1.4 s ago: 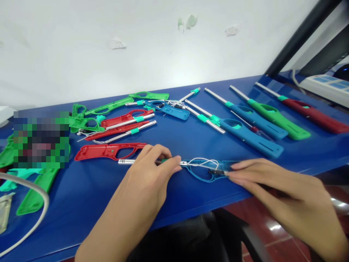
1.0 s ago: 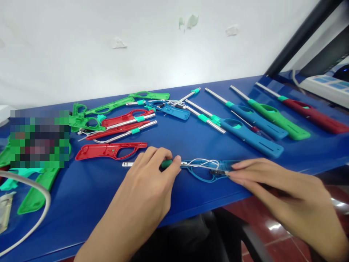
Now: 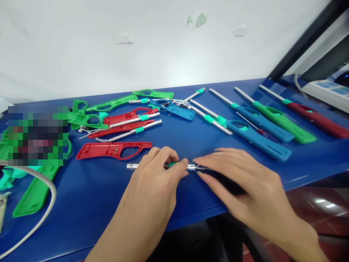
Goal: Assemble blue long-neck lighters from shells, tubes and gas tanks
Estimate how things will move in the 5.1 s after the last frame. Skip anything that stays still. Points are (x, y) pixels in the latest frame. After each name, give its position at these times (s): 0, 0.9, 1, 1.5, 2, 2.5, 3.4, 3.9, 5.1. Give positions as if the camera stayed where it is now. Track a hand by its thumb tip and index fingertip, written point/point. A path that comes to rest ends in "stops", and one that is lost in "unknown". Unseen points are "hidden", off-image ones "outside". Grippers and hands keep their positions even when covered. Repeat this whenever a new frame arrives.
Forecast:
left hand: (175, 169)/(189, 168) (176, 166)/(185, 168) (178, 167)/(187, 170) (177, 171)/(184, 154) (184, 169)/(197, 169) (185, 169)/(197, 168) (184, 168)/(197, 167) (187, 169)/(198, 170) (184, 172)/(197, 174)
right hand: (207, 175)/(197, 165) (204, 178)/(193, 169) (204, 178)/(192, 169) (204, 176)/(193, 168) (234, 170)/(227, 156) (223, 166)/(216, 165) (227, 164)/(218, 172) (237, 173)/(217, 180) (239, 174)/(223, 187)

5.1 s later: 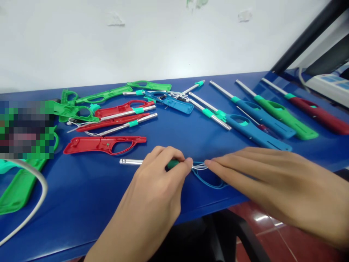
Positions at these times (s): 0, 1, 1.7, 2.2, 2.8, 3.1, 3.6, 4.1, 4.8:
left hand: (180, 169)/(193, 171) (182, 168)/(195, 170) (183, 165)/(195, 168) (184, 168)/(195, 170) (185, 168)/(194, 169) (184, 167)/(195, 168) (181, 166)/(194, 166) (184, 172)/(202, 167) (182, 175)/(198, 172)
right hand: (237, 171)/(220, 185) (242, 174)/(214, 178) (240, 165)/(205, 163) (230, 167)/(208, 164) (233, 168)/(212, 167) (230, 170)/(212, 171) (237, 165)/(212, 169) (237, 168)/(215, 173) (236, 181)/(218, 172)

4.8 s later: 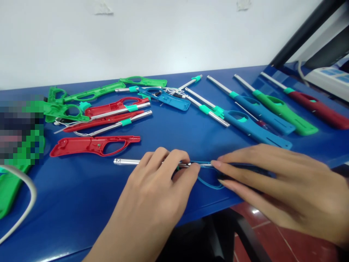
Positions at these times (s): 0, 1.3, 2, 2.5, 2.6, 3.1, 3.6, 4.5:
open blue lighter shell half: (221, 174) (226, 175) stops

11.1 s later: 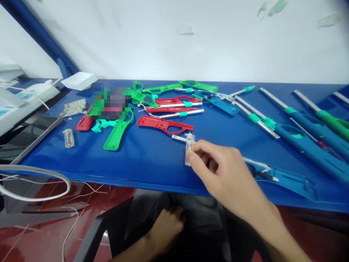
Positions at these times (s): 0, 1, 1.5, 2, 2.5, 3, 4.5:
small clear gas tank: (190, 150) (187, 155) (189, 155) (186, 157) (187, 158) (189, 162) (189, 153)
left hand: (183, 230)/(183, 224) (177, 138)/(174, 151) (179, 140)/(170, 152) (176, 139)/(169, 156) (173, 140)/(169, 159) (173, 147)/(168, 164) (192, 153)/(193, 138)
right hand: (188, 153)/(191, 169) (184, 160)/(190, 163) (185, 157)/(184, 163) (183, 160)/(183, 166) (185, 159)/(183, 166) (187, 161)/(187, 173) (185, 160)/(182, 168)

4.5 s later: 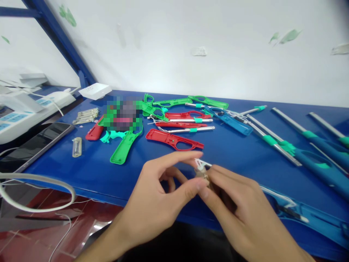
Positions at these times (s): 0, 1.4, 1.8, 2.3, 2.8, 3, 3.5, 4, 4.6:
small clear gas tank: (203, 177) (200, 189) (200, 189) (199, 190) (200, 193) (202, 196) (202, 202) (203, 204) (201, 201)
small white valve lever: (201, 164) (203, 170) (203, 171) (203, 172) (205, 171) (207, 174) (206, 178) (207, 181) (205, 182)
left hand: (207, 179)/(208, 160) (205, 179)/(210, 195) (204, 180)/(205, 197) (208, 180)/(207, 193) (207, 180)/(219, 190) (208, 184)/(228, 197) (208, 191)/(219, 210) (211, 192)/(224, 217) (206, 187)/(222, 214)
right hand: (197, 185)/(193, 192) (206, 174)/(208, 177) (206, 173)/(209, 181) (207, 174)/(210, 184) (207, 175)/(209, 185) (207, 175)/(207, 188) (200, 180)/(202, 186) (203, 181)/(208, 191) (206, 178)/(203, 183)

